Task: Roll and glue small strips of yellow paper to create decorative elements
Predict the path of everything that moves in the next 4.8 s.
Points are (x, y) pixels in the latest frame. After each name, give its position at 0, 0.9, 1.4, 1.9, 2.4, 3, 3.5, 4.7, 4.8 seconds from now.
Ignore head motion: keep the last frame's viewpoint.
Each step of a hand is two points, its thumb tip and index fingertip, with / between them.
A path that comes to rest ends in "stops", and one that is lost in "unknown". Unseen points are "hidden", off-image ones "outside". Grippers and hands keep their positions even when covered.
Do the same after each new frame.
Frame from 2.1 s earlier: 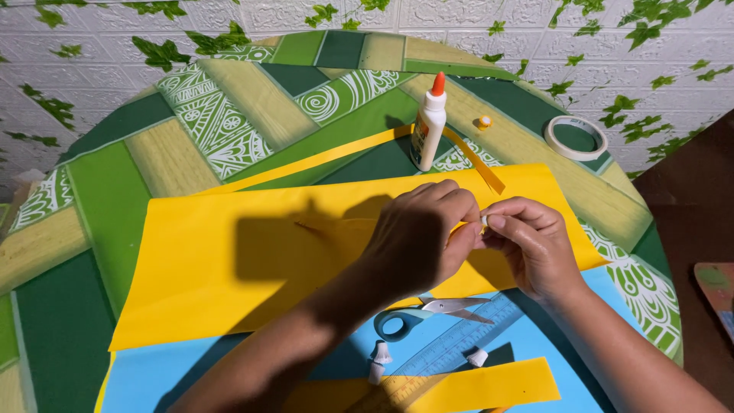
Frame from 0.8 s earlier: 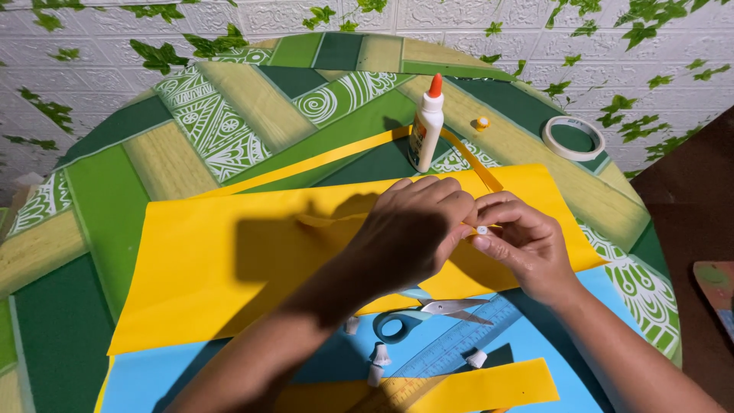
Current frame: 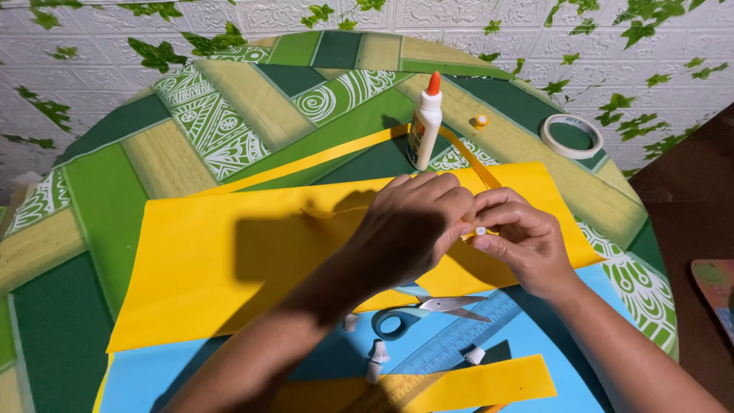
partly rolled yellow paper strip with white core: (477, 232) (473, 233) (468, 240) (461, 250) (458, 240) (461, 218) (469, 221) (472, 212) (473, 212)
left hand: (463, 225)/(456, 219) (471, 232)/(468, 218) (469, 240)/(471, 230) (463, 245)/(460, 250) (457, 231)/(454, 232) (460, 216)/(459, 211) (471, 225)/(468, 214) (468, 221)/(464, 220) (467, 224)/(464, 226)
right hand: (469, 239)/(471, 228) (476, 241)/(467, 215) (466, 255)/(504, 155) (472, 248)/(479, 164) (462, 261)/(470, 168) (478, 225)/(476, 186) (477, 220)/(477, 206) (485, 212)/(479, 203) (484, 212)/(479, 203)

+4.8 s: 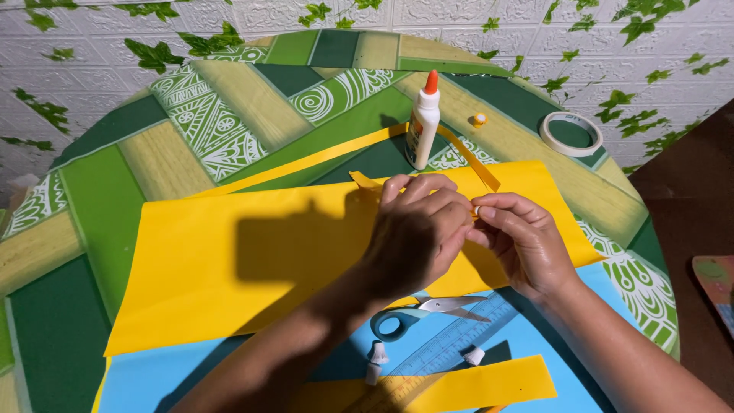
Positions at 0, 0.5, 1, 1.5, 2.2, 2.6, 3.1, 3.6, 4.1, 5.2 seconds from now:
partly rolled yellow paper strip with white core: (473, 213) (470, 217) (472, 217) (474, 227) (471, 229) (460, 223) (457, 221) (458, 223) (466, 234) (460, 226)
right hand: (484, 212)/(478, 203) (482, 214)/(479, 205) (483, 217)/(479, 210) (481, 224)/(475, 203) (482, 216)/(458, 191) (485, 208)/(474, 209) (470, 220)/(469, 215) (472, 220)/(473, 213) (474, 233)/(469, 224) (476, 219)/(470, 208)

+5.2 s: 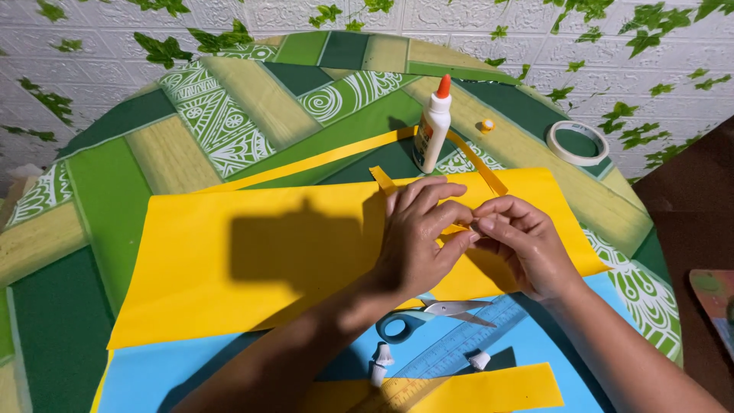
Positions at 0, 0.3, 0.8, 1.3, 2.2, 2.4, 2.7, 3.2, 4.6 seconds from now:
partly rolled yellow paper strip with white core: (468, 228) (465, 229) (472, 225) (471, 233) (476, 251) (469, 229) (464, 218) (462, 224) (471, 246)
left hand: (473, 234)/(468, 226) (472, 236)/(467, 226) (462, 234)/(456, 233) (462, 228)/(457, 227) (471, 250)/(484, 243) (468, 231)/(468, 219) (469, 222)/(456, 215) (469, 233)/(462, 220) (469, 245)/(473, 238)
right hand: (483, 223)/(478, 212) (475, 227)/(474, 218) (479, 221)/(478, 214) (479, 226)/(472, 220) (475, 263)/(462, 235) (475, 251)/(464, 204) (481, 223)/(464, 205) (476, 222)/(471, 216) (480, 239)/(463, 211)

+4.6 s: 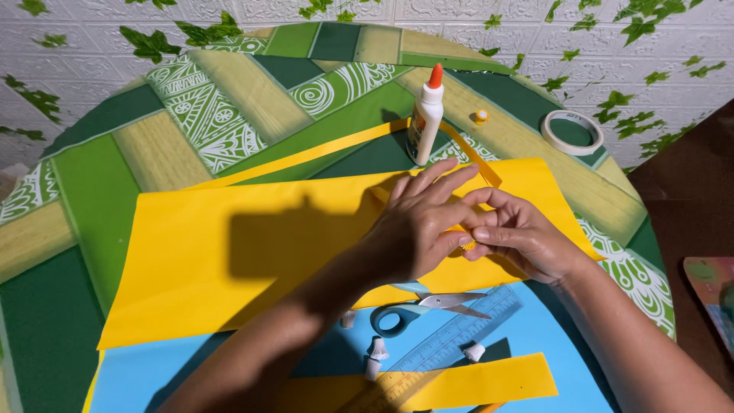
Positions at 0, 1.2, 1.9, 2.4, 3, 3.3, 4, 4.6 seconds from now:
partly rolled yellow paper strip with white core: (466, 239) (462, 213) (467, 221) (463, 226) (462, 213) (457, 214) (448, 224) (463, 217)
left hand: (464, 237)/(467, 230) (460, 221)/(455, 212) (462, 220)/(462, 222) (469, 234)/(472, 212) (467, 222)/(462, 209) (464, 222)/(458, 208) (458, 232)/(448, 223) (466, 221)/(466, 216)
right hand: (475, 231)/(457, 204) (472, 209)/(466, 204) (477, 216)/(471, 210) (475, 232)/(466, 209) (492, 208)/(472, 183) (471, 213)/(461, 202) (467, 215)/(462, 207) (484, 216)/(478, 209)

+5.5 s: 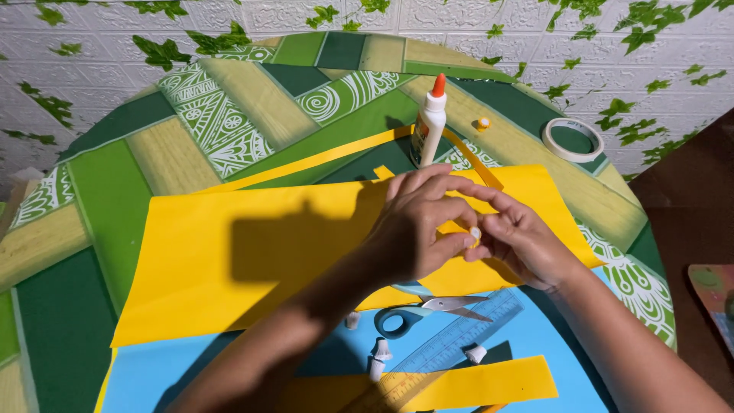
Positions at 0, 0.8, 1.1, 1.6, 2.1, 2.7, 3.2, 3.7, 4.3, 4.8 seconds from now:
partly rolled yellow paper strip with white core: (471, 235) (457, 219) (470, 171) (435, 214) (408, 214) (392, 224) (392, 228) (397, 228) stops
left hand: (472, 241)/(470, 231) (468, 231)/(458, 206) (481, 247)/(475, 238) (472, 244)/(466, 214) (447, 223)/(440, 197) (417, 228)/(412, 213) (417, 230)/(419, 221) (408, 225)/(413, 219) stops
right hand: (488, 217)/(465, 190) (475, 214)/(473, 207) (517, 190)/(514, 186) (474, 206)/(469, 200) (446, 205)/(441, 200) (428, 215)/(420, 209) (429, 217)/(423, 211) (428, 219)/(421, 214) stops

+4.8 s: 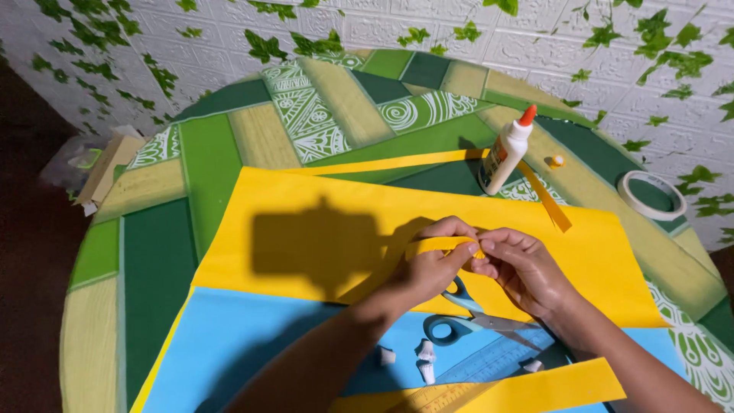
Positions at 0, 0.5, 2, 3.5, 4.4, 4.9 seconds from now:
partly rolled yellow paper strip with white core: (456, 243) (458, 246) (476, 251) (464, 243) stops
left hand: (465, 240)/(472, 238) (470, 243)/(472, 245) (493, 275)/(489, 247) (494, 246)/(487, 245) (495, 251)/(488, 246) (490, 247)/(490, 244)
right hand: (484, 245)/(477, 238) (484, 247)/(476, 240) (507, 268)/(473, 229) (496, 253)/(499, 239) (493, 261)/(499, 246) (476, 262)/(485, 237)

